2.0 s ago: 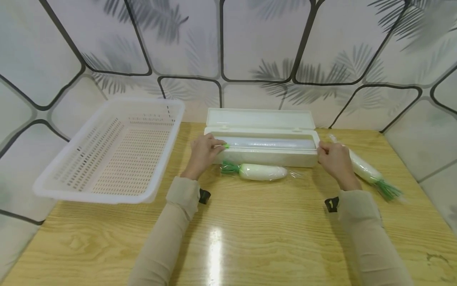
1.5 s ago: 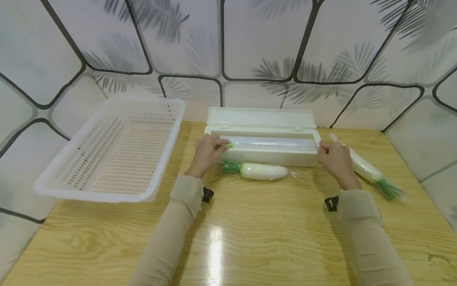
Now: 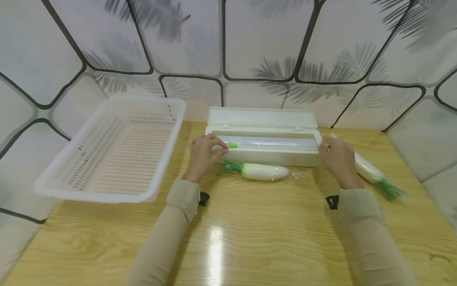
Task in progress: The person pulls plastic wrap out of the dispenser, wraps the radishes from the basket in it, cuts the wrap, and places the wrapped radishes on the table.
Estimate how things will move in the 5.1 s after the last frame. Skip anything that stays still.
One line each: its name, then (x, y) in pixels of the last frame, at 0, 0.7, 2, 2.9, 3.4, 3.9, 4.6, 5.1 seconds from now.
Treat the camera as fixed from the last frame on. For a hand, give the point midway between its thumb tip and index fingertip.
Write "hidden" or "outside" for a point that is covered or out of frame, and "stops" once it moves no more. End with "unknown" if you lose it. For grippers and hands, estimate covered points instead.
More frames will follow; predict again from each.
green sliding cutter of the wrap dispenser: (233, 145) (232, 146) (233, 145) (290, 145) (316, 147) stops
left hand: (227, 150) (221, 149) (222, 148) (217, 146) (217, 147) (213, 144) (217, 168) (226, 169)
right hand: (318, 140) (231, 147) (234, 148) (292, 146) (316, 148) (318, 148) (301, 172) (286, 171)

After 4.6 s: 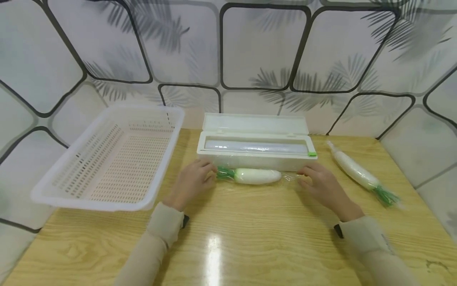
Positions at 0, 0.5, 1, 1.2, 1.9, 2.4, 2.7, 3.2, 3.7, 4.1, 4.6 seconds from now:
white radish with green leaves in plastic wrap: (253, 176) (253, 176) (254, 177) (254, 178) (254, 182) (256, 187) (257, 189) (258, 193) (263, 193) (274, 199) (258, 202)
left hand: (215, 174) (223, 175) (225, 174) (225, 174) (224, 179) (225, 185) (226, 188) (226, 192) (226, 190) (227, 196) (226, 199)
right hand: (297, 178) (283, 177) (281, 178) (281, 178) (282, 182) (285, 187) (286, 188) (288, 191) (295, 192) (306, 196) (290, 201)

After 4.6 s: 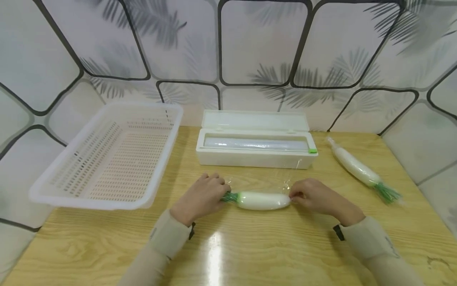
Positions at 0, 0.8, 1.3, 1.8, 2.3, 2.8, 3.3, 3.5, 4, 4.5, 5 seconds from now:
white radish with green leaves in plastic wrap: (258, 200) (257, 198) (255, 197) (256, 190) (255, 184) (256, 181) (257, 181) stops
left hand: (225, 197) (228, 195) (229, 195) (230, 188) (231, 185) (225, 184) stops
right hand: (290, 198) (279, 200) (279, 195) (280, 192) (281, 183) (290, 181) (292, 182) (293, 177) (296, 183) (296, 183) (298, 178)

